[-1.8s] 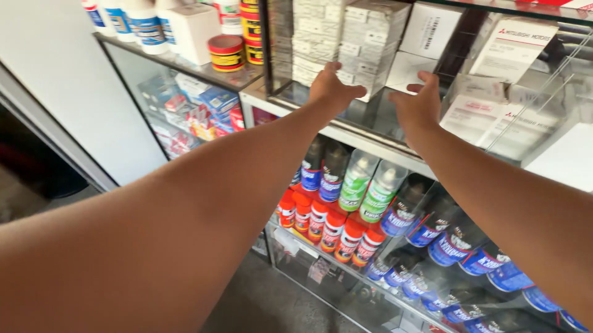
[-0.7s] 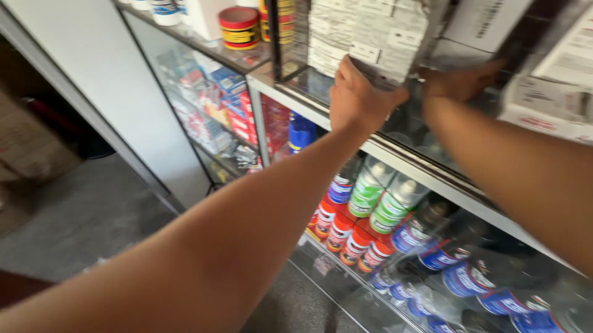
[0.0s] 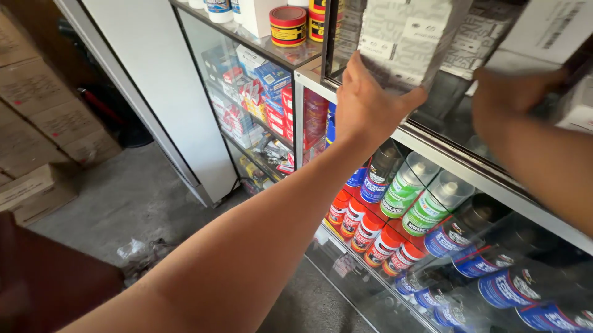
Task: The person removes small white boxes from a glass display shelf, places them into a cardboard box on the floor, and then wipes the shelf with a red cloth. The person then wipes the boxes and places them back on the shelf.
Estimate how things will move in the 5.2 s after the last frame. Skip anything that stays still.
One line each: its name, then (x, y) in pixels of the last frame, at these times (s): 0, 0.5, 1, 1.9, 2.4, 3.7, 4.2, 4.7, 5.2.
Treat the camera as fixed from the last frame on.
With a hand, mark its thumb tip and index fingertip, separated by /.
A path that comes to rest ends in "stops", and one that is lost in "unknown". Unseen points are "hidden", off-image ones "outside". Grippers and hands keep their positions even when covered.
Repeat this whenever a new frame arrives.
stack of grey-patterned white boxes: (410, 42) (367, 56) (322, 64) (181, 149) outside outside outside hidden hidden
stack of plain white barcode boxes: (539, 39) (493, 60) (495, 61) (332, 120) (125, 231) outside outside hidden hidden
left hand: (421, 93)/(355, 53) (381, 126)/(318, 83) (346, 129)/(282, 89) (232, 200)/(173, 162) outside outside outside (299, 191)/(301, 199) (432, 39)/outside
right hand: (449, 79)/(523, 79) (429, 100)/(504, 102) (438, 97)/(513, 92) (312, 165)/(376, 142) (139, 273)/(186, 233) outside outside (301, 182)/(307, 168) (501, 53)/(521, 38)

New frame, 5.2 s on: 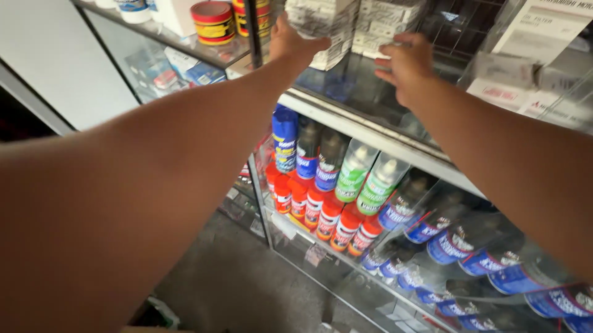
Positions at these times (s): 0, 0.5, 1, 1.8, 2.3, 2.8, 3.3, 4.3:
grey-patterned white box: (317, 14) (325, 7) (336, 6) (322, 8) (321, 3) (321, 6) outside (19, 309)
grey-patterned white box: (385, 28) (386, 32) (389, 30) (386, 51) (390, 57) (387, 57) (392, 63) (140, 276)
left hand: (330, 43)/(281, 9) (340, 39)/(282, 11) (355, 23)/outside (341, 55)/(275, 18) (342, 45)/outside (341, 52)/(270, 3) (337, 16)/outside (94, 295)/outside
right hand: (384, 51)/(397, 37) (369, 47)/(379, 41) (374, 35)/(404, 27) (363, 56)/(423, 44) (365, 64)/(423, 53) (364, 61)/(426, 52) (371, 72)/(432, 57) (155, 293)/(204, 203)

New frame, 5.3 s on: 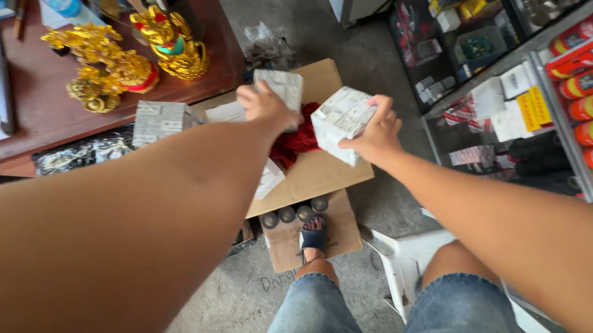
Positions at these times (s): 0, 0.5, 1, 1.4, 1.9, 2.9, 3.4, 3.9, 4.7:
grey-patterned white box: (345, 123) (325, 86) (346, 84) stops
left hand: (298, 116)/(258, 82) (282, 108)/(268, 87) (375, 119)/(377, 97) outside unknown
right hand: (341, 145)/(371, 101) (327, 119)/(345, 76) (375, 125)/(397, 87) outside outside outside outside outside (488, 51)/(557, 12)

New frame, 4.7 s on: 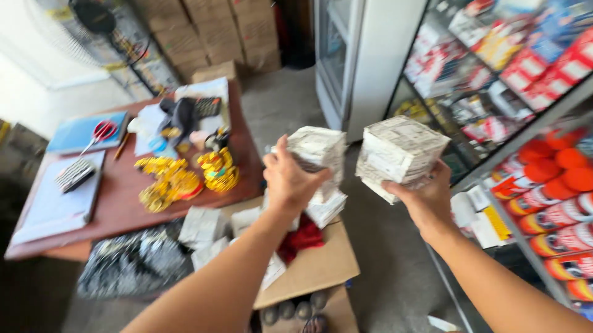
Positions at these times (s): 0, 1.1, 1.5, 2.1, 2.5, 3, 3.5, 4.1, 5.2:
grey-patterned white box: (315, 159) (192, 212) (200, 182) (207, 200) (207, 194) (272, 226) (291, 244) hidden hidden
grey-patterned white box: (398, 157) (256, 226) (267, 207) (272, 205) stops
red cloth: (301, 239) (301, 239) (301, 239) (301, 239) (296, 237) (338, 288) (381, 256) (517, 204) outside
left hand: (330, 172)/(280, 135) (245, 218)/(196, 171) (235, 195)/(213, 155) (247, 203)/(214, 177) (247, 197)/(214, 170) (299, 236)/(280, 194) (282, 262)/(295, 225) (527, 146)/(510, 159) outside
right hand: (386, 182)/(427, 157) (236, 238)/(262, 189) (274, 224)/(285, 201) (298, 228)/(310, 226) (308, 228)/(308, 223) (366, 249)/(358, 248) (392, 248)/(403, 241) (574, 153)/(558, 153) outside

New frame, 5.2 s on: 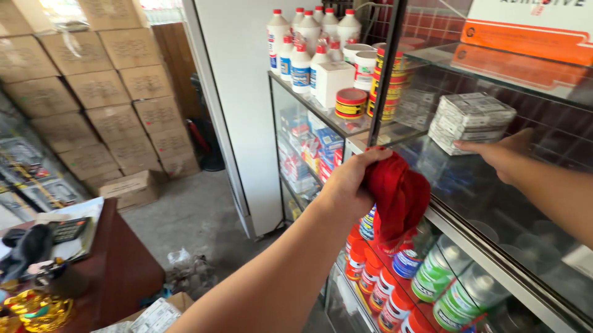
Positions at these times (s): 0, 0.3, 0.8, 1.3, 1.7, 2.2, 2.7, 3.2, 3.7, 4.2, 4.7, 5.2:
grey-patterned white box: (470, 122) (472, 126) (458, 135) (401, 156) (220, 250) (114, 329) (133, 305) hidden hidden hidden hidden hidden
red cloth: (397, 199) (388, 196) (380, 203) (302, 235) outside outside outside (255, 262) (523, 184) (489, 218) (395, 155) (507, 212)
left hand: (387, 151)/(391, 149) (376, 154)/(379, 151) (368, 158)/(371, 156) (269, 177)/(294, 189) (189, 260)/(204, 277) outside (39, 317)/(51, 313) (266, 240)/(257, 205) (521, 164)/(545, 142) (483, 253)/(512, 232) (398, 181)/(401, 175) (497, 244)/(521, 231)
right hand: (460, 141)/(519, 132) (450, 137)/(484, 126) (445, 141)/(498, 123) (376, 179)/(441, 151) (214, 281)/(261, 222) outside/(141, 289) (93, 327)/(104, 329) (294, 239)/(281, 232) (529, 273)/(525, 256) (520, 322)/(529, 290) (528, 331)/(533, 282) (475, 267)/(525, 235)

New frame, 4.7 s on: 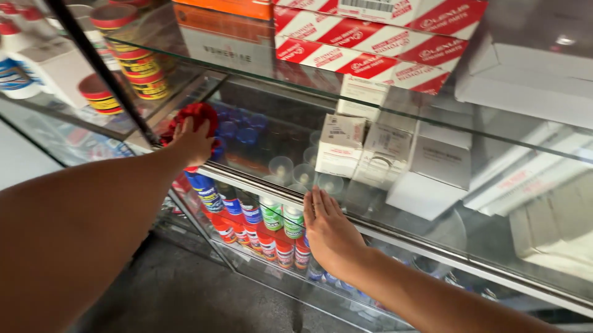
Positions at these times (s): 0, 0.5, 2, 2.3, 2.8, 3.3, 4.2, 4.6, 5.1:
red cloth: (193, 128) (291, 143) (230, 94) (193, 127) (264, 139) (217, 113) (217, 122) (279, 130) hidden
left hand: (211, 149)/(213, 141) (296, 169)/(306, 151) (228, 116)/(234, 103) (202, 150)/(200, 142) (276, 160)/(280, 131) (237, 112)/(227, 97) (228, 128)/(231, 111) (289, 116)/(286, 112) (311, 44)/(309, 54)
right hand: (320, 229)/(313, 194) (275, 208)/(295, 165) (267, 179)/(299, 132) (267, 182)/(298, 135) (271, 186)/(304, 133) stops

